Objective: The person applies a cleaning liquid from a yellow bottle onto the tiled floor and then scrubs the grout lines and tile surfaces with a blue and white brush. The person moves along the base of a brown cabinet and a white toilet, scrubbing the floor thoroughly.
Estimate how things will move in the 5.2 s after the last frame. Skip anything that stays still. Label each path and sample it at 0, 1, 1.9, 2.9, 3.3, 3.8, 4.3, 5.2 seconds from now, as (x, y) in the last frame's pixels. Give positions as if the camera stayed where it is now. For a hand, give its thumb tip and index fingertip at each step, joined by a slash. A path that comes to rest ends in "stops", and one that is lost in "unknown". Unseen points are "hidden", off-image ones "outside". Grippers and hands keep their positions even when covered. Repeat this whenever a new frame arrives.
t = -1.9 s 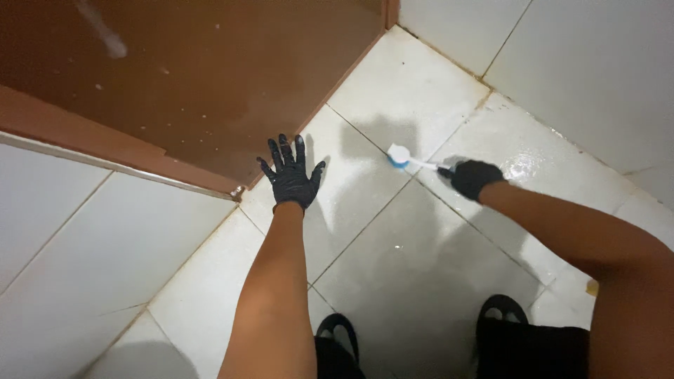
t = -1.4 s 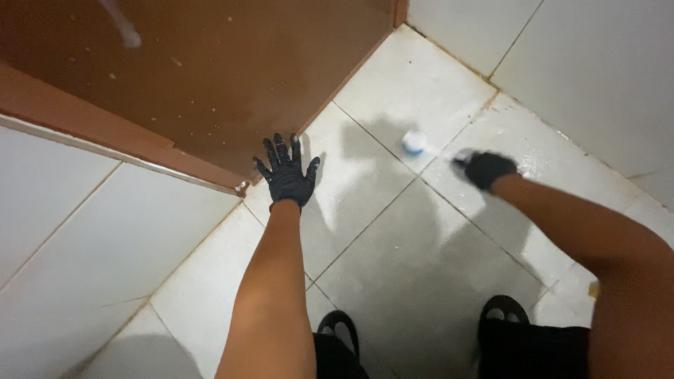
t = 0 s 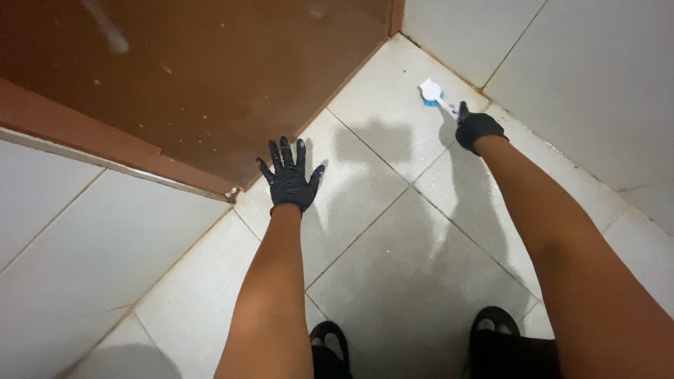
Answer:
blue and white scrub brush: (441, 102) (468, 96) (483, 110) (323, 131) (382, 84) (398, 103) (404, 128) (465, 129)
left hand: (322, 168)/(303, 141) (352, 193)/(339, 173) (351, 205)/(339, 177) (345, 208)/(336, 175) (344, 209)/(336, 178) (337, 198)/(326, 168) (308, 189)/(294, 159) (296, 176)/(284, 148)
right hand: (458, 134)/(456, 113) (494, 121)/(492, 112) (511, 135)/(505, 120) (346, 143)/(357, 157) (400, 109)/(395, 103) (412, 127)/(410, 116) (423, 151)/(424, 148) (470, 152)/(471, 146)

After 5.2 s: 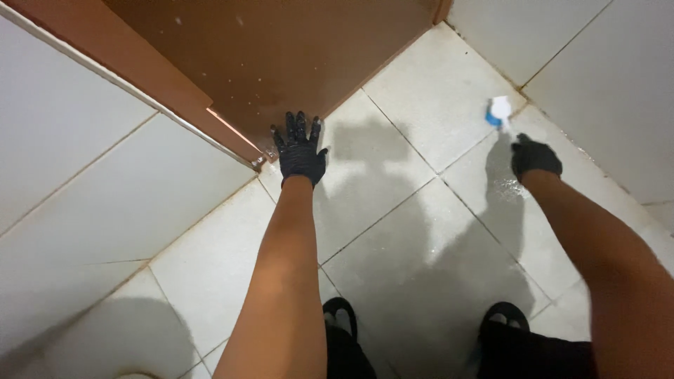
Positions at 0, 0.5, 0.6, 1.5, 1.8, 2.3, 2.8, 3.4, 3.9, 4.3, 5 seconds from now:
blue and white scrub brush: (508, 123) (492, 137) (461, 153) (396, 137) (414, 105) (311, 166) (336, 148) (394, 120) (310, 184) (318, 215) (306, 187)
left hand: (324, 151)/(316, 120) (319, 149)/(309, 117) (316, 148)/(306, 115) (282, 149)/(281, 118) (270, 150)/(276, 124) (266, 144)/(279, 116) (263, 144)/(269, 118) (264, 145)/(270, 123) (259, 125)/(245, 121) (263, 125)/(246, 121) (272, 139)/(269, 114)
right hand: (510, 148)/(510, 142) (498, 167)/(499, 151) (471, 175)/(470, 159) (414, 156)/(421, 156) (420, 133)/(419, 127) (336, 178)/(330, 166) (355, 164)/(362, 181) (409, 143)/(408, 132) (332, 200)/(327, 180) (345, 237)/(338, 216) (326, 204)/(340, 204)

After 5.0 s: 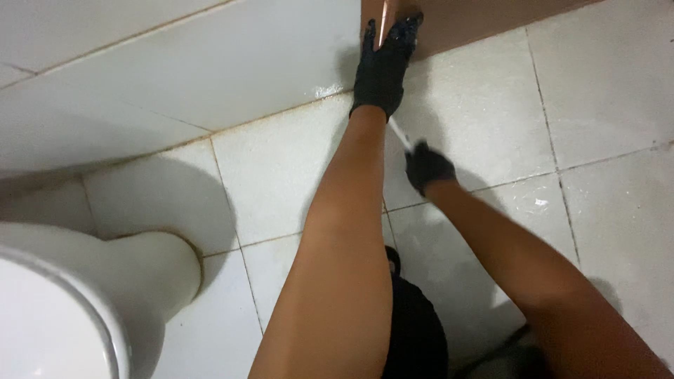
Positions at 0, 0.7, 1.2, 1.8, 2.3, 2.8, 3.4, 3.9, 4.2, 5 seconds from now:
blue and white scrub brush: (395, 126) (416, 94) (453, 139) (496, 194) (501, 104) (533, 108) (525, 190) (512, 186) (535, 178) (524, 168)
left hand: (396, 54)/(409, 20) (382, 61)/(418, 23) (379, 66)/(418, 25) (375, 68)/(417, 26) (377, 68)/(419, 26) (379, 71)/(418, 25) stops
right hand: (410, 154)/(422, 159) (426, 129)/(440, 134) (468, 160)/(469, 162) (514, 226)/(529, 228) (511, 135)/(518, 148) (541, 150)/(554, 164) (550, 222)/(566, 231) (546, 214)/(548, 232) (546, 210)/(558, 209) (536, 200)/(559, 207)

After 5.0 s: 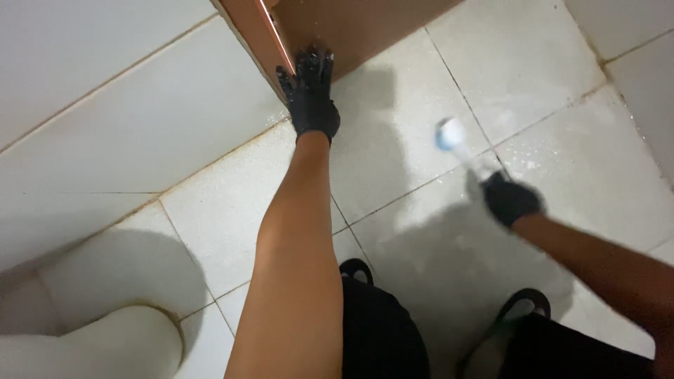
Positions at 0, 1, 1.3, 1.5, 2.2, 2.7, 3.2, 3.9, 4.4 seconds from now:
blue and white scrub brush: (464, 154) (481, 92) (361, 182) (362, 167) (340, 184) (379, 131) (438, 73) (356, 127) (373, 84)
left hand: (306, 102)/(329, 54) (307, 102)/(326, 53) (306, 101)/(325, 53) (305, 101)/(324, 54) (303, 100)/(324, 52) (310, 97)/(325, 57) (329, 85)/(322, 53) (331, 93)/(314, 59) (319, 147)/(298, 111)
right hand: (482, 181)/(506, 181) (458, 150)/(468, 143) (392, 206)/(401, 197) (391, 188)/(402, 185) (370, 203)/(379, 199) (390, 161)/(407, 164) (485, 107)/(465, 90) (378, 148)/(391, 146) (391, 118)/(391, 109)

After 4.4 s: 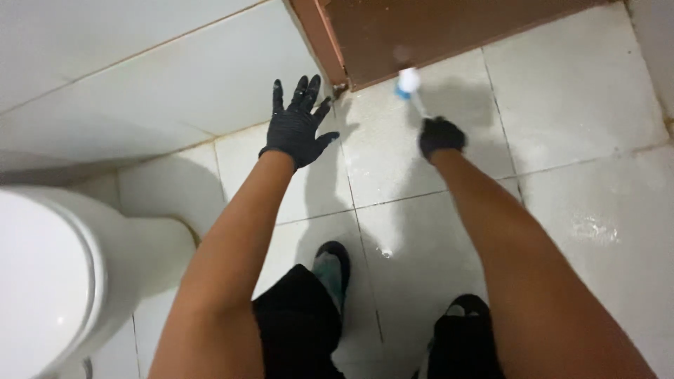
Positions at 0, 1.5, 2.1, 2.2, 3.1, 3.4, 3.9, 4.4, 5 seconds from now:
blue and white scrub brush: (416, 98) (364, 195) (368, 205) (363, 208) (342, 145) (334, 166) (336, 166) (349, 180) (282, 230)
left hand: (338, 136)/(330, 102) (252, 245)/(240, 208) (255, 241)/(232, 204) (258, 230)/(236, 194) (273, 187)/(260, 156) (263, 184)/(251, 155) (256, 179)/(244, 152) (256, 177)/(246, 153) (251, 174)/(240, 151)
right hand: (424, 133)/(429, 125) (372, 225)/(390, 217) (365, 237)/(388, 233) (365, 247)/(384, 239) (343, 174)/(363, 184) (336, 197)/(357, 197) (344, 195)/(360, 196) (357, 213)/(371, 208) (300, 238)/(319, 233)

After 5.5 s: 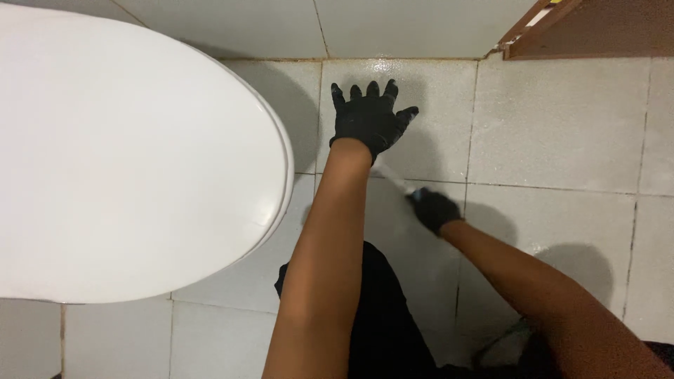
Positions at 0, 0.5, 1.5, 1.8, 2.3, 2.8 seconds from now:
blue and white scrub brush: (388, 174) (373, 148) (346, 100) (430, 80) (468, 115) (429, 188)
left hand: (415, 109)/(393, 79) (420, 114)/(399, 82) (416, 97)/(393, 59) (404, 98)/(383, 63) (403, 98)/(386, 67) (408, 108)/(394, 80)
right hand: (413, 195)/(425, 189) (384, 173)/(398, 169) (388, 124)/(396, 128) (428, 117)/(435, 125) (469, 148)/(483, 156) (458, 195)/(472, 185)

